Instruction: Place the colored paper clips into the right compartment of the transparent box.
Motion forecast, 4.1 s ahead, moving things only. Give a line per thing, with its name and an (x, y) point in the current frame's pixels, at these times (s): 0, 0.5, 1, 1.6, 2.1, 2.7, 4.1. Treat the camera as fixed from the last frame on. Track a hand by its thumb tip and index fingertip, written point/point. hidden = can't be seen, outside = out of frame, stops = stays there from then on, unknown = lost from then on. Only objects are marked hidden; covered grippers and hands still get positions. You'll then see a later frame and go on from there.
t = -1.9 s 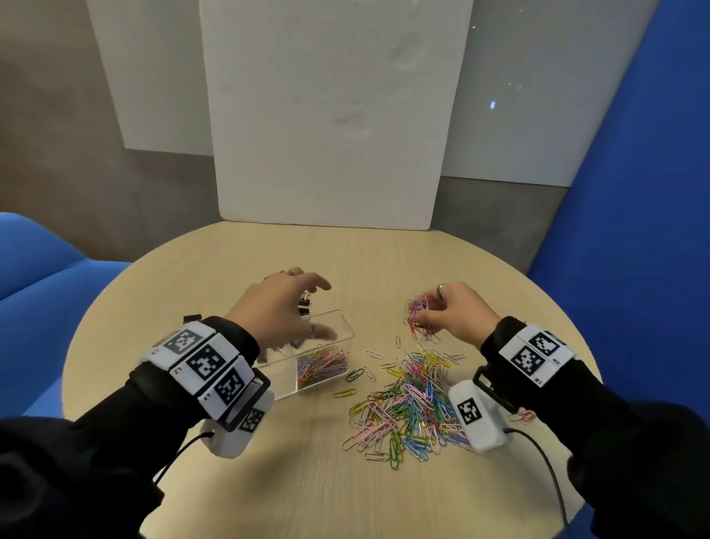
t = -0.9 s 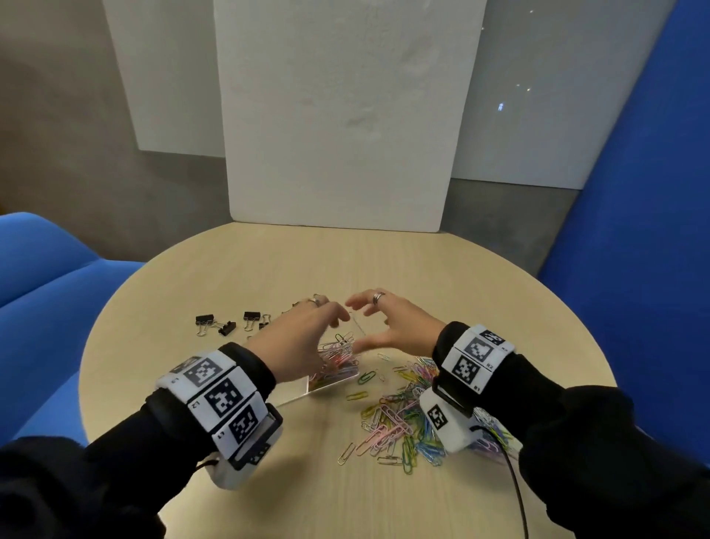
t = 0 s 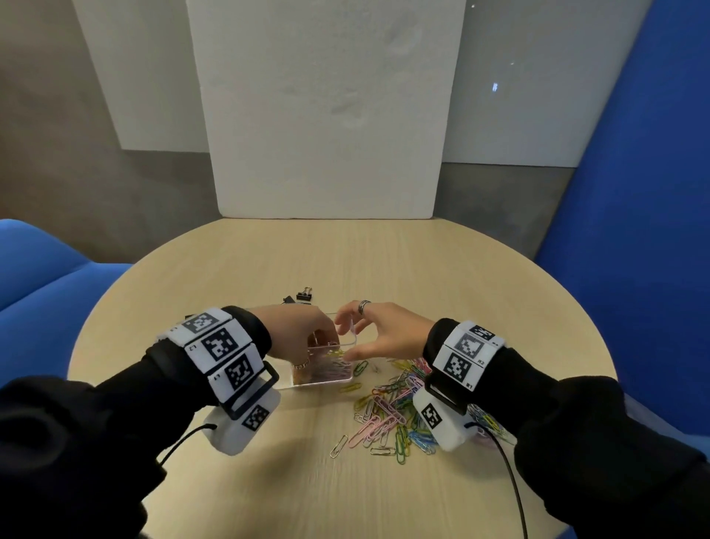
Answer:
transparent plastic box: (303, 351) (311, 355) (310, 356) (311, 355) (313, 357) (315, 359) (312, 346)
pile of colored paper clips: (397, 412) (397, 412) (397, 412) (397, 412) (397, 412) (397, 412) (418, 399)
left hand: (306, 359)/(336, 344) (308, 358)/(355, 326) (314, 364)/(361, 331) (318, 361)/(347, 325) (331, 362)/(358, 328) (334, 365)/(363, 333) (332, 420)/(349, 404)
right hand: (342, 357)/(333, 323) (353, 354)/(340, 321) (354, 354)/(342, 320) (353, 355)/(342, 323) (355, 353)/(343, 319) (357, 354)/(344, 321) (401, 449)/(393, 448)

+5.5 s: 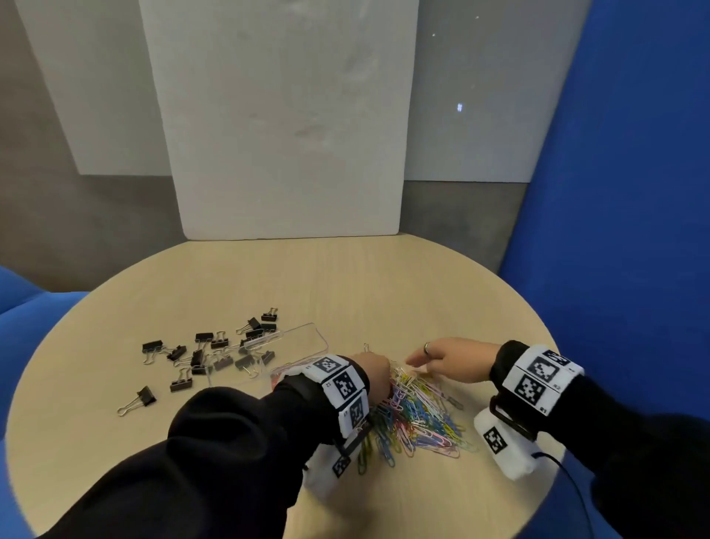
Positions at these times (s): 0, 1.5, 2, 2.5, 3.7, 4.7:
transparent plastic box: (270, 361) (273, 375) (269, 379) stops
bunch of colored paper clips: hidden (383, 381) (383, 343) (304, 321) hidden hidden
pile of colored paper clips: (412, 412) (370, 423) stops
left hand: (380, 380)/(374, 379) (261, 396)/(272, 325) (259, 396)/(272, 328) stops
right hand: (432, 362)/(408, 361) (377, 392)/(373, 369) (365, 349)/(367, 338) (286, 328)/(284, 315) (283, 346)/(308, 370) (286, 346)/(292, 369)

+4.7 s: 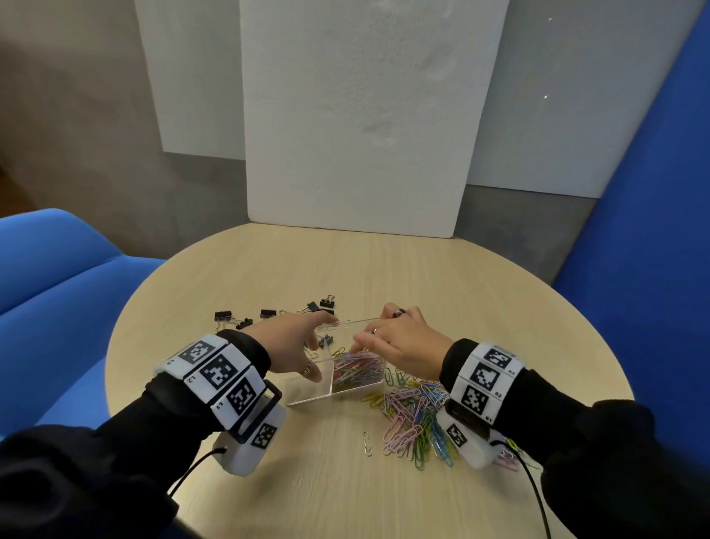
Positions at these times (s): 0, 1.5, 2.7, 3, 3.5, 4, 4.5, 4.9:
transparent plastic box: (333, 362) (342, 350) stops
bunch of colored paper clips: hidden hidden (470, 394) (466, 363) (365, 329) (363, 313) hidden hidden
left hand: (323, 377)/(338, 316) (334, 365)/(342, 308) stops
right hand: (355, 332)/(354, 355) (505, 395)/(510, 409) (468, 399)/(460, 391) (459, 364)/(455, 360) (368, 326)/(360, 320) (371, 308)/(366, 302) (360, 326)/(363, 334) (356, 333)/(376, 354)

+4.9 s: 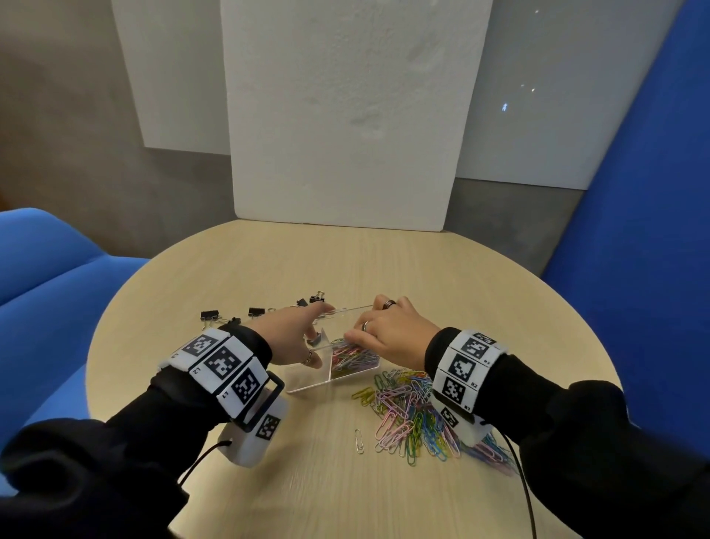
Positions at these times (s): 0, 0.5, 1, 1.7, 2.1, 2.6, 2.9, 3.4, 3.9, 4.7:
bunch of colored paper clips: hidden hidden (417, 389) (417, 342) (361, 312) (350, 343) hidden hidden hidden hidden
right hand: (346, 330)/(367, 351) (403, 360)/(407, 360) (409, 404)/(407, 373) (407, 348)/(408, 339) (356, 318)/(356, 307) (347, 320)/(337, 306) (341, 333)/(356, 343) (344, 315)/(345, 338) (332, 309)/(331, 332) (381, 292)/(379, 329)

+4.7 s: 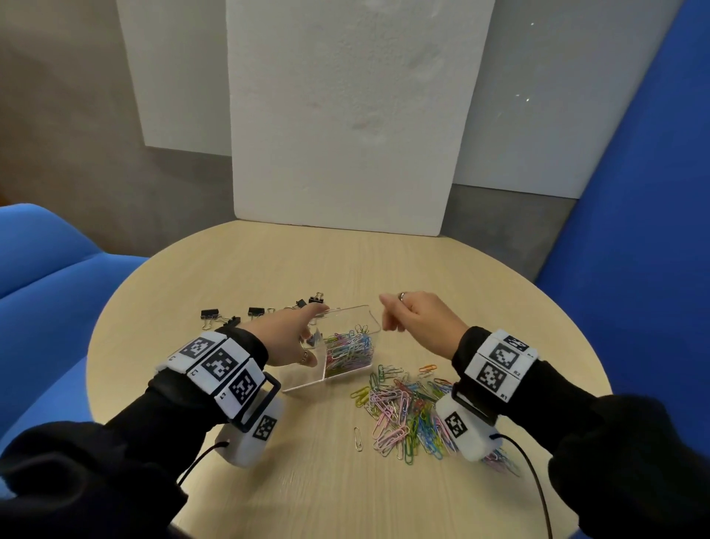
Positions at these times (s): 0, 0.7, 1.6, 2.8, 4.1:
transparent plastic box: (326, 349) (327, 344) (326, 345) (325, 347) (330, 334)
bunch of colored paper clips: hidden hidden (441, 404) (348, 332) hidden
left hand: (318, 361)/(327, 305) (320, 357)/(326, 303) (319, 356)/(326, 301) (319, 356)/(327, 301) (357, 429)/(366, 414)
right hand: (381, 293)/(379, 329) (438, 354)/(439, 359) (428, 416)/(430, 398) (342, 309)/(348, 310) (478, 469)/(475, 452)

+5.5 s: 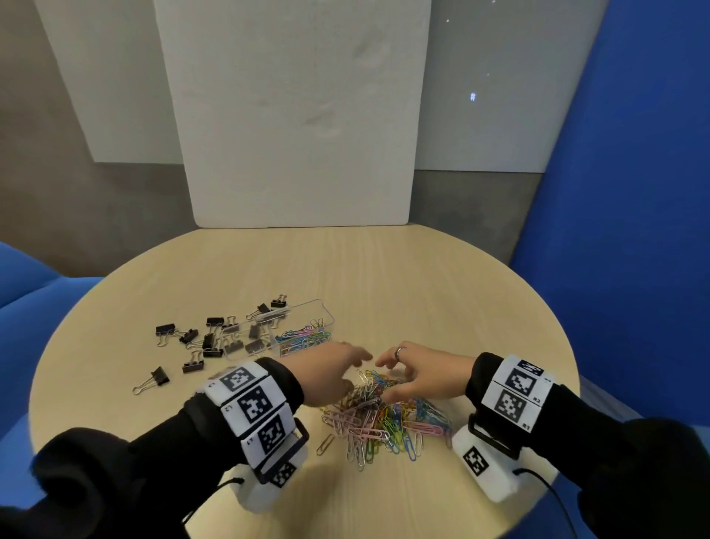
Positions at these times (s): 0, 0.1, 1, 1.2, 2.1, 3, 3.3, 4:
transparent plastic box: (278, 338) (278, 338) (278, 357) (276, 357) (274, 359) (274, 358) (276, 352) (279, 351)
bunch of colored paper clips: hidden hidden (372, 360) (367, 324) (301, 349) hidden hidden hidden
left hand: (354, 378)/(377, 348) (349, 354)/(368, 317) (280, 366)/(288, 310) (278, 368)/(288, 311) (279, 368)/(287, 312) (279, 366)/(285, 311) (282, 358)/(284, 306) (283, 357)/(285, 306)
right hand: (378, 395)/(372, 360) (370, 406)/(361, 356) (360, 361)/(361, 350) (354, 323)/(353, 316) (292, 350)/(294, 350) (296, 307)/(305, 336) (323, 357)/(353, 377) (360, 375)/(376, 381)

